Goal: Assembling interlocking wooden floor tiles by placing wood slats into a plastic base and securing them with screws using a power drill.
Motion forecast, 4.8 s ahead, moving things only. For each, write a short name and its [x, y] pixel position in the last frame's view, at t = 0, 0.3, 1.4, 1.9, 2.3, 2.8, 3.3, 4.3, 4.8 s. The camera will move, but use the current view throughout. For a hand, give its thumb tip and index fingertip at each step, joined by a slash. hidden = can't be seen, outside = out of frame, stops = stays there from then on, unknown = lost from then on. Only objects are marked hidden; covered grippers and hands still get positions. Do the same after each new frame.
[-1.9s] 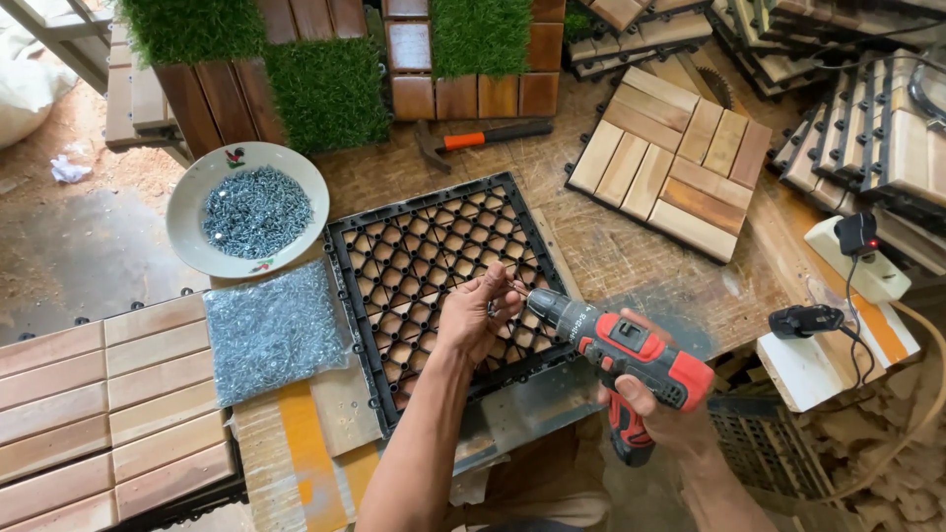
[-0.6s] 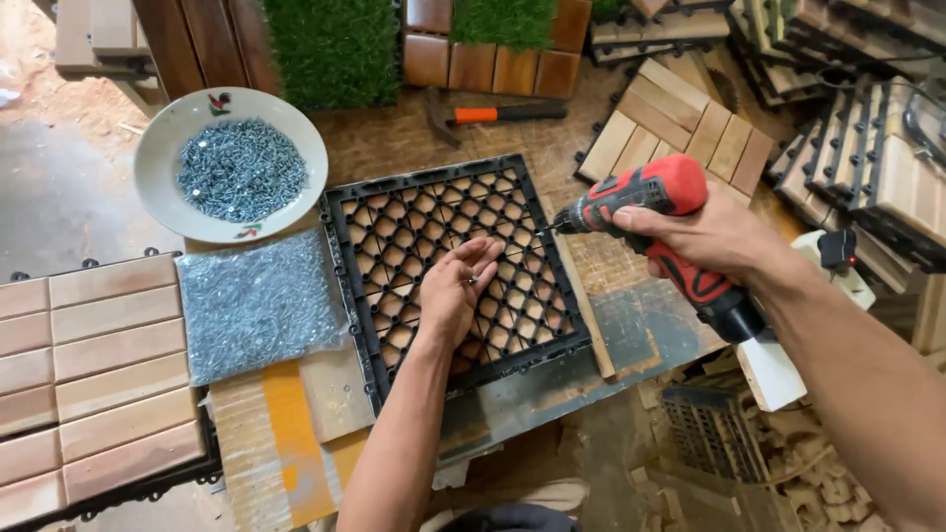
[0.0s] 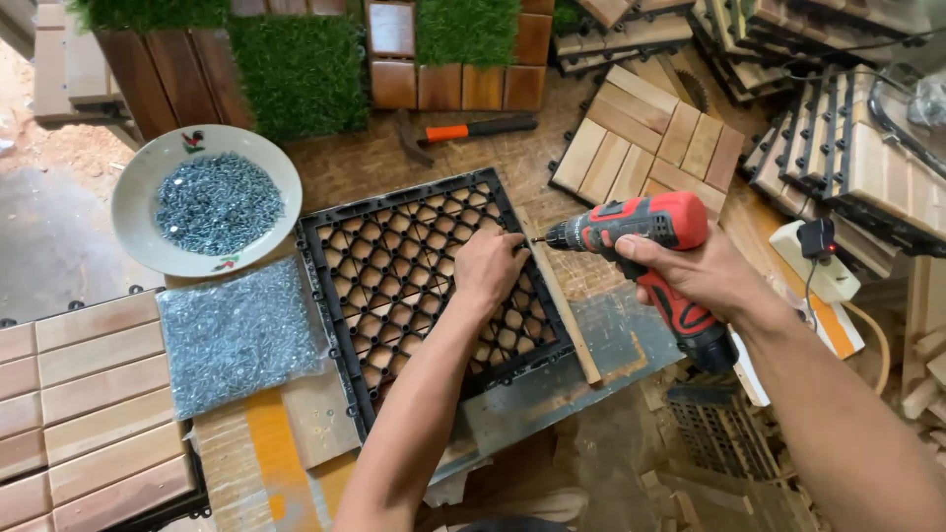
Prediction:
red and black cordless drill: [647, 239] [659, 250] [622, 321] [641, 311] [636, 316] [656, 308] [620, 244] [633, 232] [631, 251]
handful of small silver screws: hidden hidden [478, 287] [485, 285] [487, 292] [489, 303] hidden hidden hidden
left hand: [530, 255]/[522, 242] [520, 250]/[513, 255] [483, 240]/[492, 249] [487, 239]/[498, 250] [495, 247]/[502, 259] [503, 268]/[519, 270] [461, 280]/[460, 239] [520, 253]/[503, 234] [521, 259]/[514, 250]
right hand: [614, 247]/[625, 246] [635, 252]/[638, 258] [607, 329]/[584, 306] [613, 337]/[625, 265] [604, 343]/[611, 266] [634, 341]/[630, 264] [591, 263]/[606, 266] [604, 247]/[608, 227] [601, 282]/[601, 264]

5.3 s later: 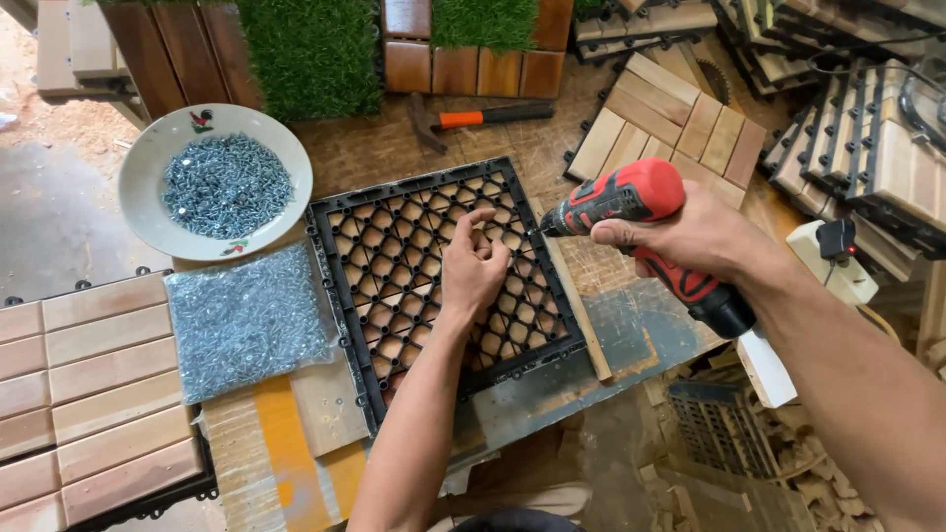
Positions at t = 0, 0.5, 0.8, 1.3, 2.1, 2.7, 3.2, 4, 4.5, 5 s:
red and black cordless drill: [636, 210] [604, 185] [586, 184] [654, 267] [675, 377] [654, 368] [678, 344] [628, 225] [604, 236] [680, 365]
handful of small silver screws: hidden [448, 243] [444, 258] [461, 274] [493, 304] [499, 308] [498, 315] hidden hidden [505, 312]
left hand: [497, 247]/[494, 216] [444, 229]/[448, 202] [447, 234]/[444, 210] [465, 255]/[465, 244] [508, 275]/[507, 260] [506, 262]/[511, 269] [507, 260]/[518, 277] [477, 268]/[475, 241] [480, 262]/[478, 248] [516, 267]/[524, 275]
right hand: [594, 243]/[618, 236] [563, 223]/[588, 216] [546, 234]/[570, 223] [601, 285]/[614, 300] [661, 396]/[644, 359] [647, 388]/[638, 319] [634, 371]/[638, 302] [578, 254]/[614, 270] [566, 277]/[604, 268] [647, 380]/[644, 402]

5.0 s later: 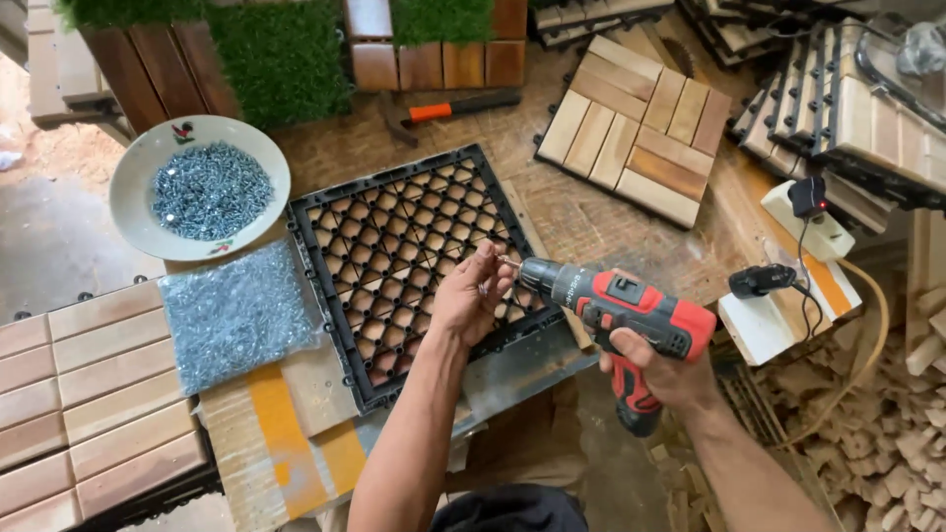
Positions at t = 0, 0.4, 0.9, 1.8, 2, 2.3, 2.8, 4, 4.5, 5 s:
red and black cordless drill: [636, 313] [659, 334] [671, 308] [584, 249] [586, 263] [613, 269] [592, 314] [643, 347] [619, 321] [564, 284]
handful of small silver screws: [483, 290] [502, 300] hidden hidden hidden hidden hidden hidden hidden hidden
left hand: [489, 245]/[499, 253] [511, 255]/[521, 262] [452, 278]/[451, 231] [434, 258]/[441, 242] [442, 274]/[447, 243] [455, 268]/[456, 244] [418, 284]/[425, 260] [473, 305]/[482, 301] [420, 286]/[427, 275] [427, 301]/[428, 285]
right hand: [606, 331]/[605, 352] [630, 343]/[618, 344] [640, 337]/[634, 274] [555, 295]/[573, 267] [559, 309]/[550, 259] [592, 311]/[577, 246] [616, 316]/[571, 315] [634, 373]/[611, 310] [595, 342]/[576, 289] [518, 316]/[515, 271]

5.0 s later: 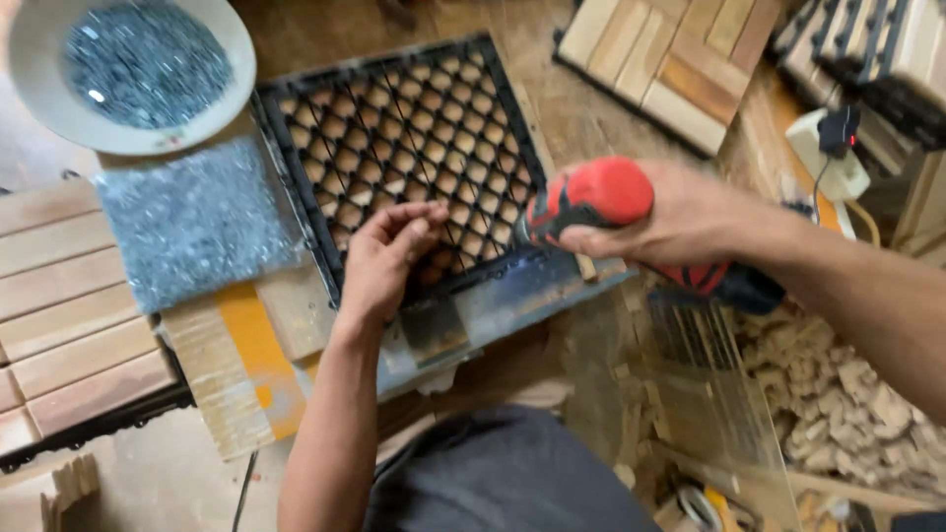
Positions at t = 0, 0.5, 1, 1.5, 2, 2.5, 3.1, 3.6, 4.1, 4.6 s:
red and black cordless drill: [599, 207] [577, 245] [696, 333] [634, 349] [646, 328] [639, 341] [652, 315] [597, 272] [550, 238] [541, 269]
left hand: [423, 221]/[424, 204] [412, 266]/[413, 236] [450, 325]/[439, 264] [428, 262]/[428, 254] [440, 264]/[434, 246] [440, 240]/[449, 247] [450, 244]/[456, 255] [456, 308]/[384, 217] [455, 312]/[383, 216] [187, 123]/[160, 105]
right hand: [544, 242]/[537, 190] [550, 300]/[545, 249] [675, 351]/[650, 321] [625, 371]/[586, 319] [638, 333]/[595, 308] [641, 361]/[592, 314] [633, 344]/[614, 260] [564, 298]/[555, 237] [517, 277]/[515, 241] [531, 318]/[489, 247]

